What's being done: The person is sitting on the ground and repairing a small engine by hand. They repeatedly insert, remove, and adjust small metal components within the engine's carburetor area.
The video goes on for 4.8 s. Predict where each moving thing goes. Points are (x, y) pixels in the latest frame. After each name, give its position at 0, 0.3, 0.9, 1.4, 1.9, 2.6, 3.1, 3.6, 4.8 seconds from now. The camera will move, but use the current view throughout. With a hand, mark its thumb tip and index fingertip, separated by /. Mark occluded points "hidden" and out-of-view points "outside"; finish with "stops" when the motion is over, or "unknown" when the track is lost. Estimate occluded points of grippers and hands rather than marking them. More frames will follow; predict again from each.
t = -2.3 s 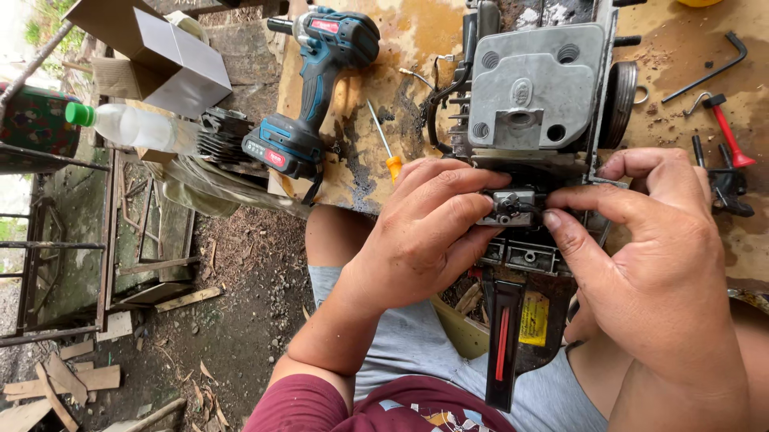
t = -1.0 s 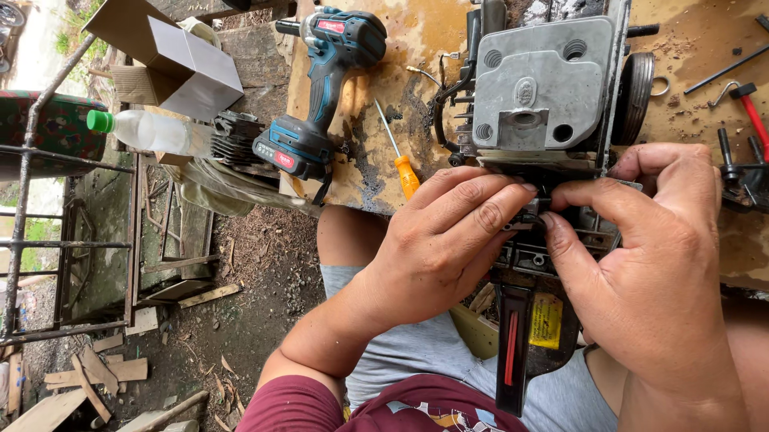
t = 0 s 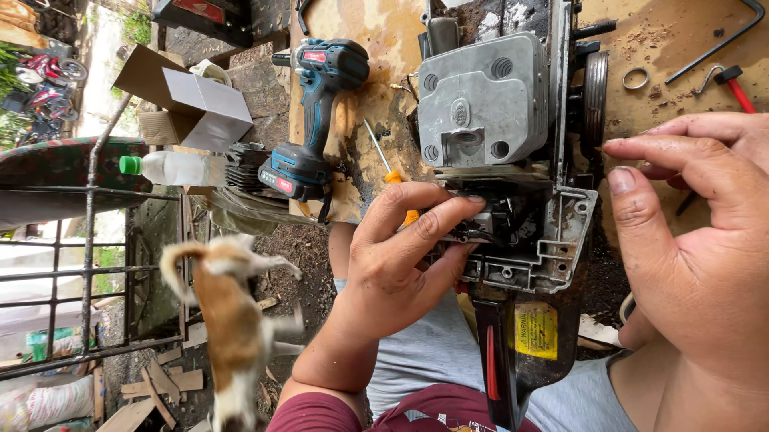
small silver carburetor: (478, 224) (476, 225) (475, 222) (471, 222) (468, 233) (460, 244) (451, 235) (461, 243) (461, 251)
left hand: (461, 249)/(474, 202) (459, 247)/(468, 204) (467, 246)/(468, 204) (465, 245)/(462, 196) (454, 252)/(454, 216) (457, 250)/(445, 218) (453, 252)/(427, 221) (467, 259)/(438, 227) (473, 268)/(436, 234)
right hand: (626, 184)/(625, 161) (607, 177)/(618, 163) (610, 183)/(617, 168) (612, 191)/(612, 170) (578, 250)/(597, 233) (582, 262)/(578, 241) (571, 269)/(567, 241) (564, 264)/(570, 252) (580, 272)/(594, 256)

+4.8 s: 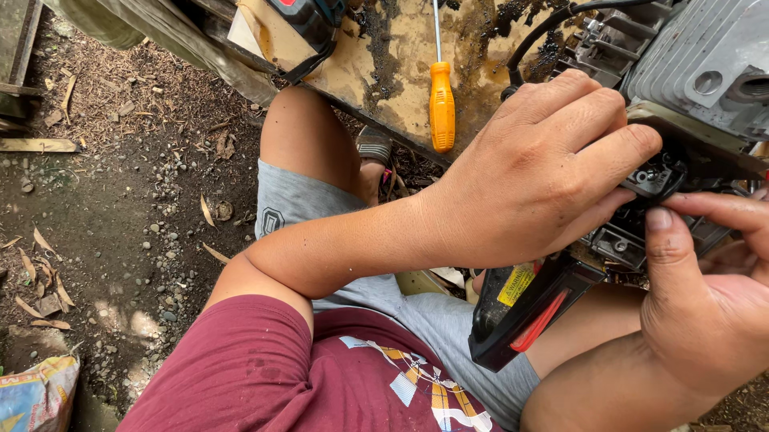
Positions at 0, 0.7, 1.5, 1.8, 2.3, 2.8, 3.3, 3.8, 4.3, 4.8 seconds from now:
small silver carburetor: (650, 178) (638, 183) (650, 179) (671, 179) (661, 189) (687, 197) (659, 189) (662, 142) (667, 134) (660, 145)
left hand: (618, 201)/(651, 145) (576, 167)/(632, 134) (612, 178)/(607, 135) (607, 178)/(624, 134) (595, 190)/(616, 150) (616, 169)/(645, 138) (613, 161)/(650, 141) (611, 164)/(661, 109) (617, 158)/(705, 97) (608, 162)/(697, 113)
right hand: (648, 230)/(674, 218) (646, 226)/(689, 208) (674, 235)/(702, 228) (712, 227)/(725, 205) (679, 235)/(704, 210) (705, 245)/(717, 227) (676, 244)/(694, 235) (703, 231)/(723, 204) unknown

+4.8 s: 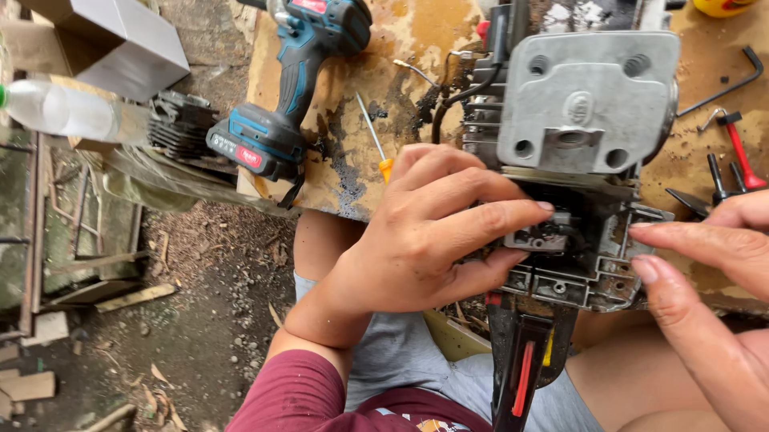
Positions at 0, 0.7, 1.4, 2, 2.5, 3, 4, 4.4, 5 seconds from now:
small silver carburetor: (537, 233) (545, 237) (554, 240) (549, 241) (549, 242) (534, 232) (577, 225) (580, 229) (586, 227)
left hand: (509, 249)/(545, 208) (508, 247)/(534, 218) (506, 256)/(529, 222) (508, 255)/(525, 224) (508, 258)/(526, 223) (504, 254)/(521, 217) (547, 233)/(571, 220) (555, 236)/(572, 224) (551, 230)/(571, 217)
right hand: (651, 270)/(657, 236) (586, 241)/(588, 217) (600, 249)/(606, 224) (598, 252)/(602, 225) (594, 252)/(596, 222) (571, 229)/(580, 217) (650, 236)/(642, 232) (666, 236)/(655, 233) (663, 219)/(642, 204)

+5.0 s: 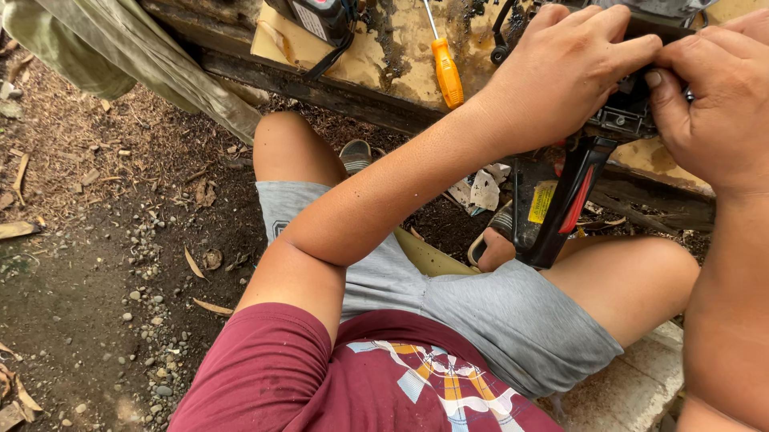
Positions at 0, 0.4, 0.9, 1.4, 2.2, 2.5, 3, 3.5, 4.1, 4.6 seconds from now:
small silver carburetor: (632, 84) (643, 79) (658, 73) (652, 85) (644, 105) (644, 106) hidden hidden hidden hidden
left hand: (619, 78)/(655, 48) (620, 79)/(641, 55) (639, 94)/(668, 60) (632, 90)/(653, 67) (634, 90)/(649, 76) (631, 87)/(643, 78) (632, 90)/(634, 80) (635, 84)/(642, 71) (632, 84)/(647, 74) unknown
right hand: (670, 83)/(660, 72) (662, 98)/(664, 77) (685, 74)/(698, 59) (667, 85)/(683, 77) (671, 102)/(678, 86) (674, 103)/(673, 86) (677, 118)/(679, 111) (663, 125)/(669, 117) (672, 121)/(673, 117) (667, 126)/(669, 128)

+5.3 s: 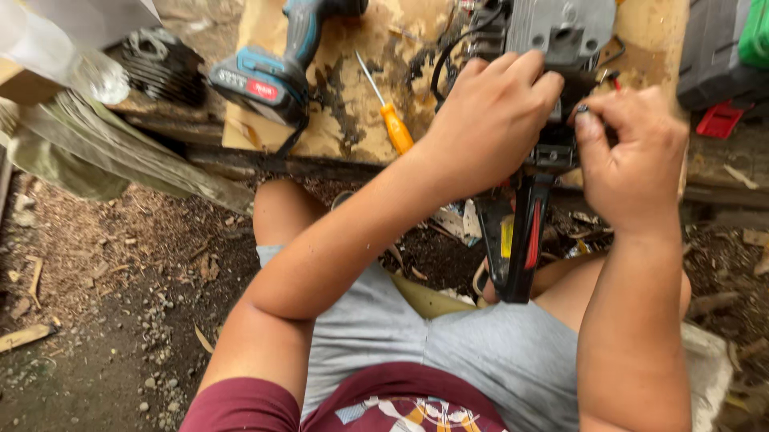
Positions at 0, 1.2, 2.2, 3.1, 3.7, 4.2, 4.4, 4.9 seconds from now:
small silver carburetor: (556, 112) (538, 102) (522, 118) (537, 111) (547, 106) (547, 111) (558, 111) (557, 123)
small black rubber piece: (583, 109) (584, 120) (532, 137) hidden hidden hidden hidden hidden
left hand: (535, 112)/(542, 96) (528, 123)/(536, 79) (516, 130)/(532, 98) (533, 114)/(515, 106) (523, 116)/(512, 106) (508, 120)/(503, 110) (508, 121)/(499, 111) (509, 94)/(501, 84)
right hand: (587, 121)/(585, 115) (578, 126)/(572, 137) (543, 133)/(545, 130) (554, 137)/(546, 127) (549, 119)/(541, 78) (554, 129)/(553, 92) (563, 131)/(566, 91) (560, 139)/(566, 110)

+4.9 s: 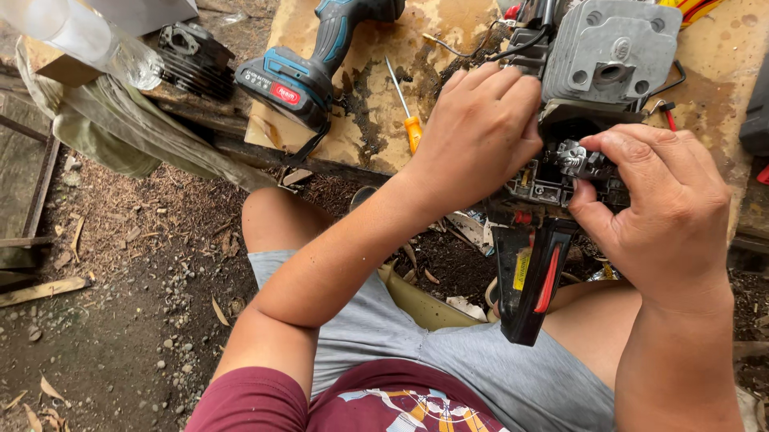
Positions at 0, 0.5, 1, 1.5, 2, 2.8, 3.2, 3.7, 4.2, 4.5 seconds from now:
small silver carburetor: (582, 160) (567, 170) (550, 165) (550, 165) (550, 165) (556, 159) (554, 162) (557, 164) (557, 165) (544, 159)
small black rubber piece: hidden hidden hidden hidden hidden (578, 120) (579, 128) (585, 141) (598, 148) (596, 144)
left hand: (534, 120)/(525, 109) (564, 131)/(568, 108) (587, 128)/(609, 95) (569, 130)/(593, 107) (577, 130)/(591, 98) (545, 169)/(564, 124) (561, 191)/(560, 121) (554, 193)/(569, 122) (549, 195)/(570, 129) (547, 190)/(558, 126)
right hand: (584, 176)/(593, 147) (570, 178)/(583, 148) (570, 179)/(611, 157) (589, 149)/(618, 121) (587, 143)/(600, 122) (586, 150)/(591, 143) (587, 164)/(597, 156) (590, 174)/(603, 170) (590, 176)/(603, 175) (596, 165)/(614, 167)

